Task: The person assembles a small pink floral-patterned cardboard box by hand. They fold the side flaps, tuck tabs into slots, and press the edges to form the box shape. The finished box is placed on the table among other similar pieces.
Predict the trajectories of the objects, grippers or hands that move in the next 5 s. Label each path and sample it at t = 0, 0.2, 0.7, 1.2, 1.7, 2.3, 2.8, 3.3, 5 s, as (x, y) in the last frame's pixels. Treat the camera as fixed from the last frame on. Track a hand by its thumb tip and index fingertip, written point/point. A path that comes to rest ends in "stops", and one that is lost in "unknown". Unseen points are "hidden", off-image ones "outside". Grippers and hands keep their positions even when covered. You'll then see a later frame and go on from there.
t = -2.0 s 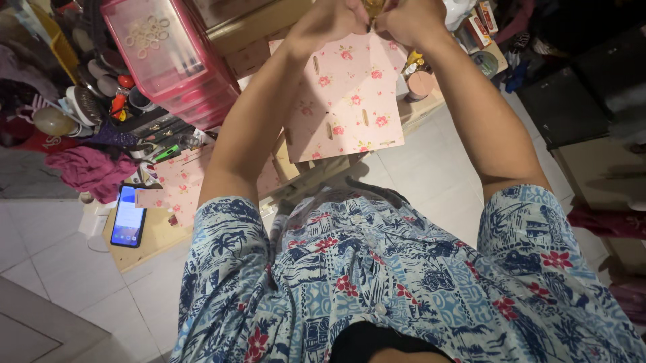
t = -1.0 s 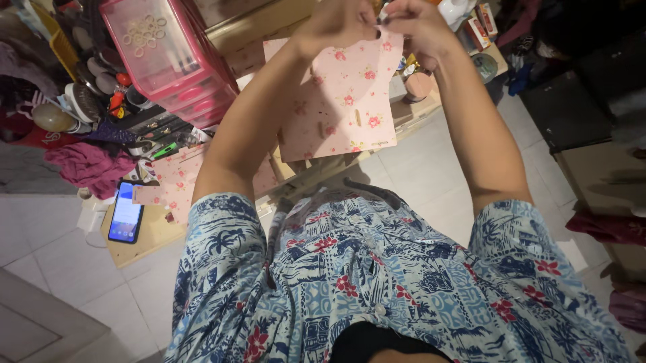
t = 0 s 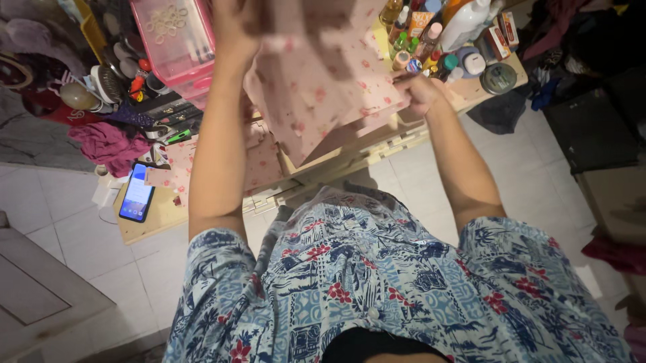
pink floral box frame with dividers: (323, 76) (339, 71) (353, 84) (358, 97) (329, 113) (334, 108) (347, 105) (348, 114) (338, 137)
pink floral panel with long oval slot: hidden hidden hidden hidden hidden hidden (338, 72) (338, 72) (351, 23)
left hand: outside (252, 43)/(253, 32) (284, 130)/(280, 119) (293, 131)/(297, 126) (273, 76)/(261, 67) (290, 74)/(296, 54) (305, 75)/(303, 62) (303, 90)/(308, 71) (292, 109)/(283, 67)
right hand: (390, 87)/(385, 82) (416, 69)/(414, 55) (434, 18)/(424, 1) (427, 51)/(418, 34) (374, 98)/(364, 79) (395, 10)/(390, 11) (357, 56)/(354, 49) (358, 49)/(354, 43) outside

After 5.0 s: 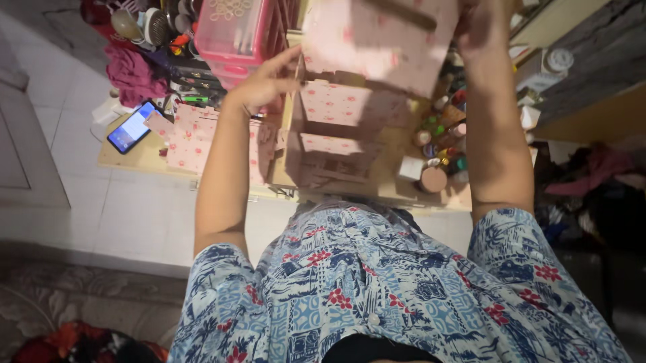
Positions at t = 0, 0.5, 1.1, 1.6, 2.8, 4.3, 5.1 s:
pink floral box frame with dividers: (333, 129) (322, 163) (306, 168) (302, 168) hidden hidden hidden
pink floral panel with long oval slot: (382, 30) (360, 70) (350, 88) (347, 90) (338, 97) (342, 98) (344, 98)
left hand: (299, 86)/(305, 44) (291, 30)/(298, 9) (284, 33)/outside (281, 33)/(290, 7) (292, 24)/(296, 20) (309, 32)/(302, 18) (303, 78)/(307, 21)
right hand: outside (413, 49)/(416, 23) (398, 61)/(401, 38) (397, 65)/(404, 41) (384, 65)/(392, 42) (389, 69)/(400, 38) (385, 72)/(393, 42)

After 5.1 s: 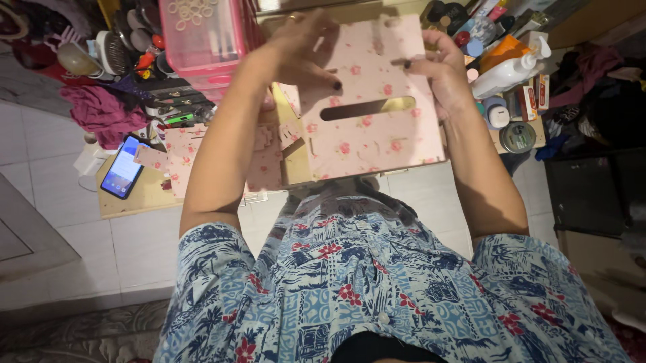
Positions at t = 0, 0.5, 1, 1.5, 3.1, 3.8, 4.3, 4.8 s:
small pale rubber band: hidden hidden hidden hidden hidden (305, 22) (331, 36) (328, 41)
left hand: (333, 88)/(331, 31) (312, 84)/(330, 20) (311, 100)/(301, 31) (310, 130)/(303, 76) (217, 34)/(211, 37) (300, 24)/(300, 20) (326, 40)/(327, 31) (319, 46)/(324, 37)
right hand: (413, 68)/(417, 37) (408, 64)/(422, 19) (381, 83)/(369, 55) (358, 122)/(339, 86) (307, 9)/(297, 7) (314, 23)/(311, 14) (341, 30)/(339, 33) (341, 38)/(339, 40)

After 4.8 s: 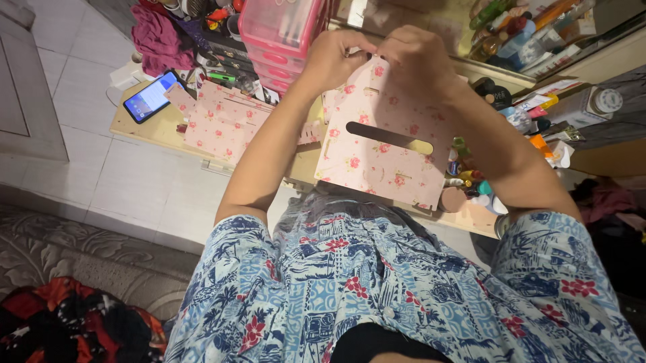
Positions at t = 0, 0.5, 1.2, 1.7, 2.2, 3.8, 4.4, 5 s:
small pale rubber band: hidden hidden hidden (371, 45) (347, 72) hidden hidden hidden
left hand: (365, 57)/(372, 50) (362, 56)/(370, 50) outside (366, 52)/(364, 48) (340, 77)/(345, 63) unknown
right hand: (389, 56)/(386, 57) (399, 63)/(394, 61) (411, 52)/(397, 51) (379, 44)/(375, 42) (354, 75)/(352, 69) (396, 33)/(387, 21) (382, 64)/(380, 63) (383, 75)/(386, 73)

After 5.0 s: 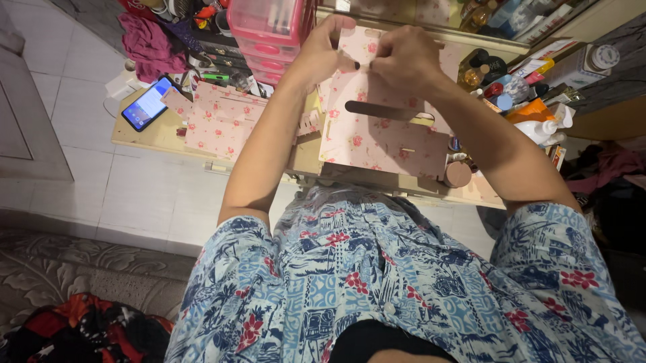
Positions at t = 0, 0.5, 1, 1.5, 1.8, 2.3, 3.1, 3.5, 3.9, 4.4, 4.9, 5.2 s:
small pale rubber band: (363, 68) (366, 69) (364, 48) stops
small pale rubber band: hidden hidden hidden hidden outside (419, 19) (422, 27) hidden hidden hidden hidden hidden
small pale rubber band: hidden hidden hidden hidden hidden hidden hidden hidden hidden (404, 9) (427, 50) (432, 64)
right hand: (376, 63)/(379, 61) (383, 65)/(384, 64) (389, 35)/(391, 30) (423, 0)/outside outside (428, 17)/(433, 19) (434, 30)/(440, 23) (444, 13)/(444, 3) (430, 8)/outside (413, 12)/(413, 10) (438, 46)/(438, 48) (439, 65)/(443, 61)

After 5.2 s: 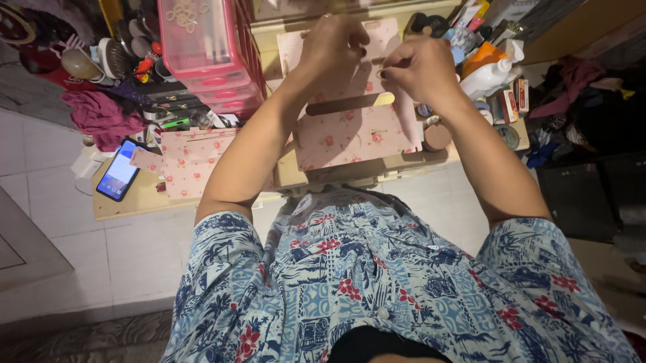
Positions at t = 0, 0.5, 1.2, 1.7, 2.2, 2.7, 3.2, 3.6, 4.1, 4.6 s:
small pale rubber band: (380, 74) (365, 64) (371, 63) (368, 65) hidden hidden hidden hidden hidden hidden
small pale rubber band: hidden hidden hidden hidden hidden hidden (320, 59) (319, 103) (316, 106) (313, 107)
left hand: (358, 53)/(361, 40) (360, 59)/(361, 56) (361, 62)/(361, 57) (351, 60)/(353, 57) (291, 21)/(293, 12) (214, 29)/(214, 23) (315, 66)/(315, 60) (307, 107)/(310, 96) (317, 115)/(315, 105) (313, 116)/(310, 107)
right hand: (387, 72)/(390, 68) (371, 59)/(375, 55) (378, 58)/(380, 57) (396, 56)/(395, 55) (367, 47)/(363, 44) (359, 44)/(356, 43) (328, 54)/(329, 54) (332, 102)/(330, 98) (323, 99)/(322, 97) (320, 90)/(315, 92)

